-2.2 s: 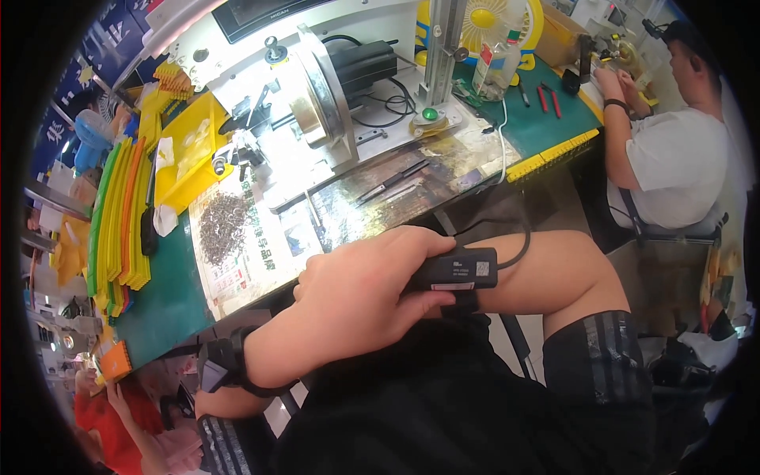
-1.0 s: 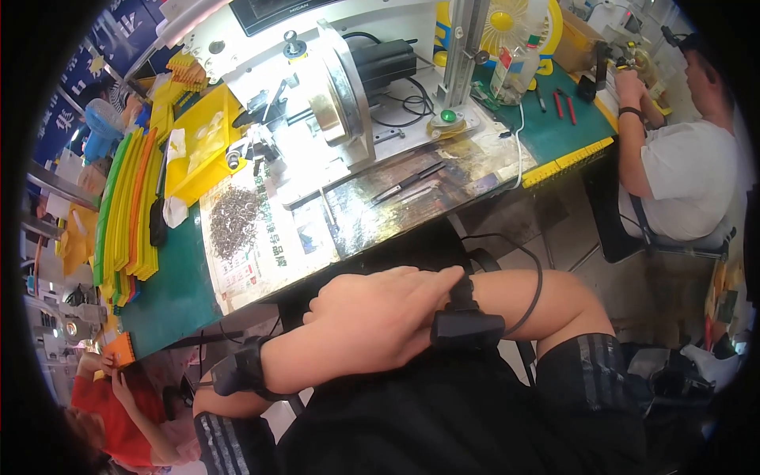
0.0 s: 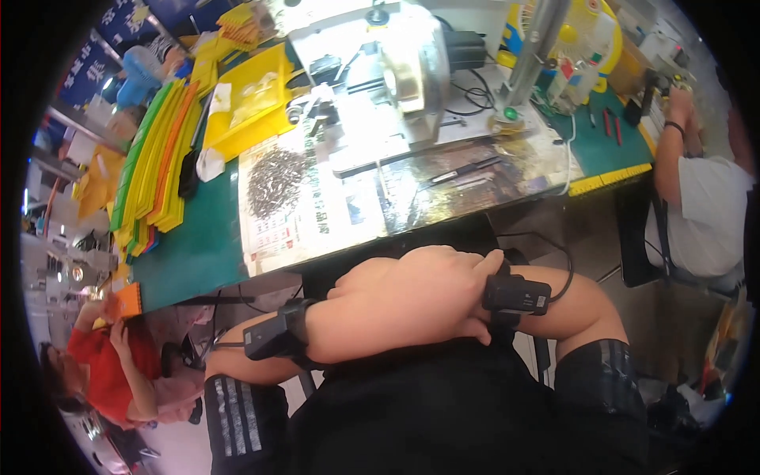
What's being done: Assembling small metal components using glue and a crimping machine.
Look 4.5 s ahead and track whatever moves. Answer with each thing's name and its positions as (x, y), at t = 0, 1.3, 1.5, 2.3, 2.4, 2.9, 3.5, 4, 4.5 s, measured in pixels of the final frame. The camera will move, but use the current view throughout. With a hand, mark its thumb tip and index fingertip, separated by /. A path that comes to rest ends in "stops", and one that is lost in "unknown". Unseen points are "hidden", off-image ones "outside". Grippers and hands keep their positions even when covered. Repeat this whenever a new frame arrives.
dark metal tweezers: (463, 171) (463, 171) (436, 182) (326, 93) (324, 94) (324, 101) (428, 164) stops
left hand: (479, 340)/(497, 262) (281, 135)/(297, 117) (284, 138)/(294, 136) (298, 141)/(302, 140) (299, 145)/(302, 142) (266, 138)/(268, 149) (226, 86)/(219, 90) (182, 123)/(187, 93) (447, 233)/(452, 217)
right hand: (356, 315)/(350, 304) (434, 177)/(432, 164) (464, 181)/(463, 169) (344, 113)/(337, 143) (342, 111)/(336, 141) (345, 117)/(340, 150) (450, 180)/(450, 161) (460, 160)/(463, 151) (466, 159)/(470, 153)

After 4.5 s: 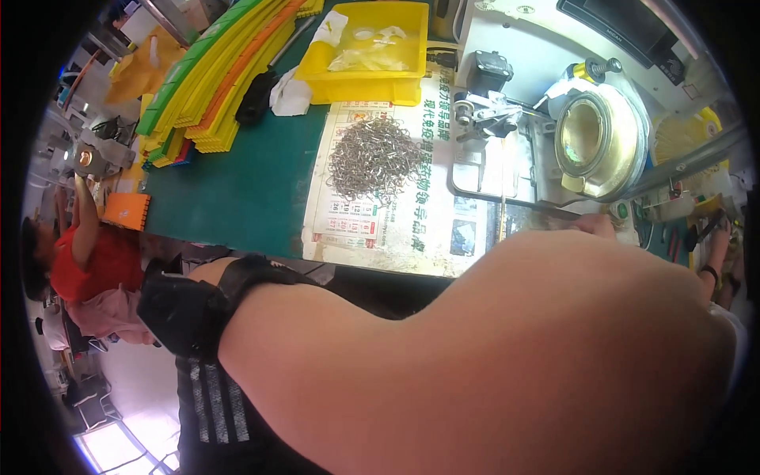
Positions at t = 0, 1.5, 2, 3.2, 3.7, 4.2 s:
white tissue: (290, 95) (279, 118) (283, 142) (455, 242) (515, 264) outside
left hand: (581, 342)/(588, 326) (256, 127)/(259, 126) (267, 130)/(274, 128) (393, 225)/(389, 198) (275, 379)/(285, 344) unknown
right hand: (573, 231)/(579, 229) (581, 243)/(585, 245) (526, 293)/(535, 276) (519, 225)/(463, 198) (588, 255)/(541, 209) (644, 429)/(635, 446)

